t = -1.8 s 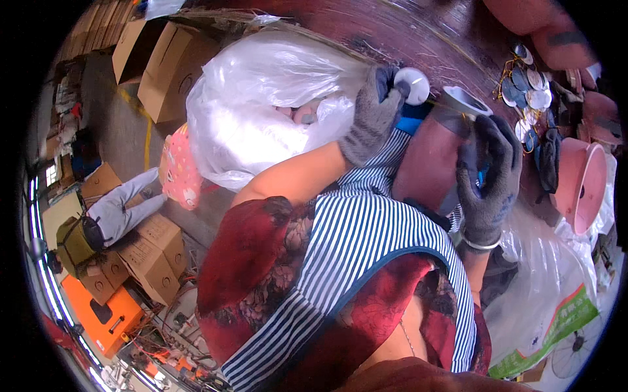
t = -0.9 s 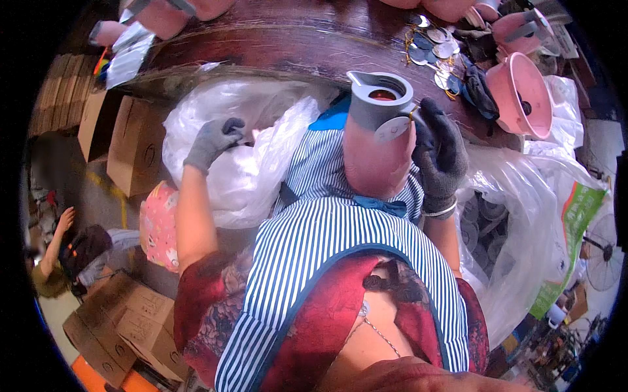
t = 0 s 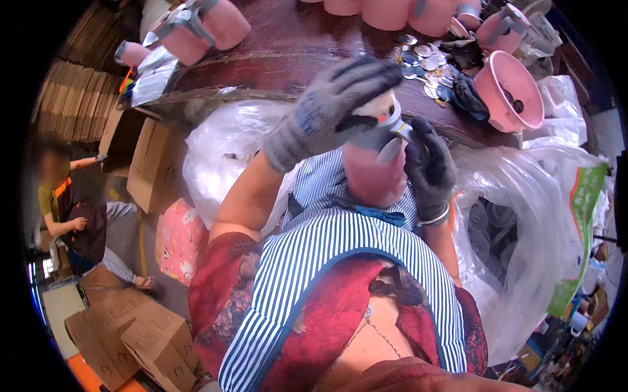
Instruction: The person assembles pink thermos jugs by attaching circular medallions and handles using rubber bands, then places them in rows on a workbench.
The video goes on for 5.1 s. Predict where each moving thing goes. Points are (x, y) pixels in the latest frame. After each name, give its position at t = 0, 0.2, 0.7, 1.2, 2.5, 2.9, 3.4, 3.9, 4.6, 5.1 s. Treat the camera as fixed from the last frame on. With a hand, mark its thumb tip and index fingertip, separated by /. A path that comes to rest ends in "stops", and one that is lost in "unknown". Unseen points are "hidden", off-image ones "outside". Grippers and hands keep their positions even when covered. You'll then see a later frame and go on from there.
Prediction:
pink thermos jug with gray handle: (375, 162) (381, 173) (376, 163) (374, 165) (351, 136) (347, 138) (350, 139) (343, 144) (342, 162) (349, 143)
pink thermos lid: (376, 105) (385, 128) (381, 76) (385, 38) (375, 96) (370, 105) (396, 113) (377, 115) (375, 112) (374, 109)
left hand: (373, 120)/(398, 75) (379, 129)/(404, 93) (357, 101)/(388, 94) (365, 198)/(412, 131) (386, 143)/(385, 83) (386, 147)/(391, 93) (396, 153)/(401, 102) (404, 160)/(400, 115) (365, 180)/(408, 140) (358, 155)/(375, 99)
right hand: (408, 151)/(423, 126) (424, 177)/(431, 140) (405, 148)/(401, 118) (392, 69)/(397, 36) (394, 131)/(362, 68) (383, 147)/(376, 69) (407, 131)/(413, 82) (391, 130)/(382, 96) (402, 202)/(360, 181) (427, 106)/(424, 65)

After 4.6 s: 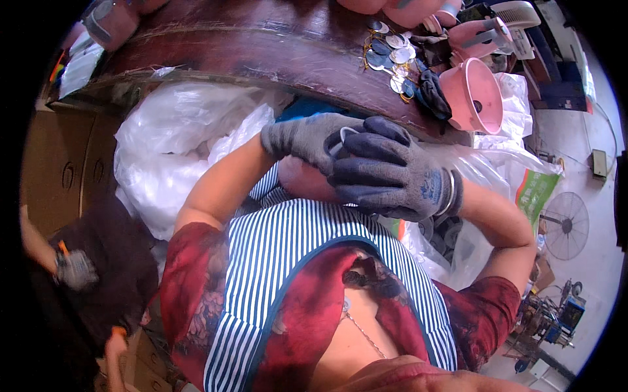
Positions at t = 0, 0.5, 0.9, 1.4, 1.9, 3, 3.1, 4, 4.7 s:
pink thermos jug with gray handle: (319, 171) (328, 152) (176, 32) (141, 6) stops
pink thermos lid: (374, 127) (375, 125) (149, 2) hidden hidden hidden hidden hidden hidden
pink thermos jug with gray handle: hidden hidden outside outside outside (271, 84) (259, 98) (339, 132) (341, 129)
gray round base cap: hidden hidden hidden hidden hidden (372, 146) (369, 138) (428, 160) (428, 151)
left hand: (343, 191)/(386, 146) (335, 163)/(356, 98) (163, 23)/(136, 15) unknown
right hand: (383, 215)/(343, 197) (419, 120)/(418, 71) (435, 137)/(427, 124) (405, 150)/(402, 139) (437, 233)/(439, 234) (363, 149)/(378, 129) (353, 145)/(368, 124) (412, 199)/(408, 147) (433, 190)/(407, 141)

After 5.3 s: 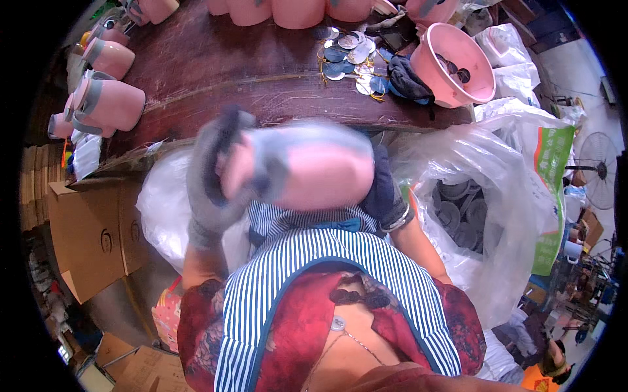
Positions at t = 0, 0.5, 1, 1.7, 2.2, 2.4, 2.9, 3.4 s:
pink thermos jug with gray handle: (304, 167) (305, 162) (307, 154) stops
round medallion tag with gold band: hidden hidden hidden (370, 44) (344, 52) (327, 48) (364, 105) (341, 134)
left hand: (255, 172)/(235, 112) (293, 128)/(312, 94) (305, 145)/(312, 121) (311, 142)/(278, 106) (320, 59)/(316, 38) (313, 54)/(310, 45) (271, 117)/(268, 98) (303, 150)/(293, 133)
right hand: (389, 147)/(353, 144) (350, 55)/(344, 44) (356, 52)/(353, 39) (382, 52)/(380, 45) (363, 59)/(357, 55) (369, 56)/(371, 45) (367, 109)/(365, 93) (339, 145)/(340, 127)

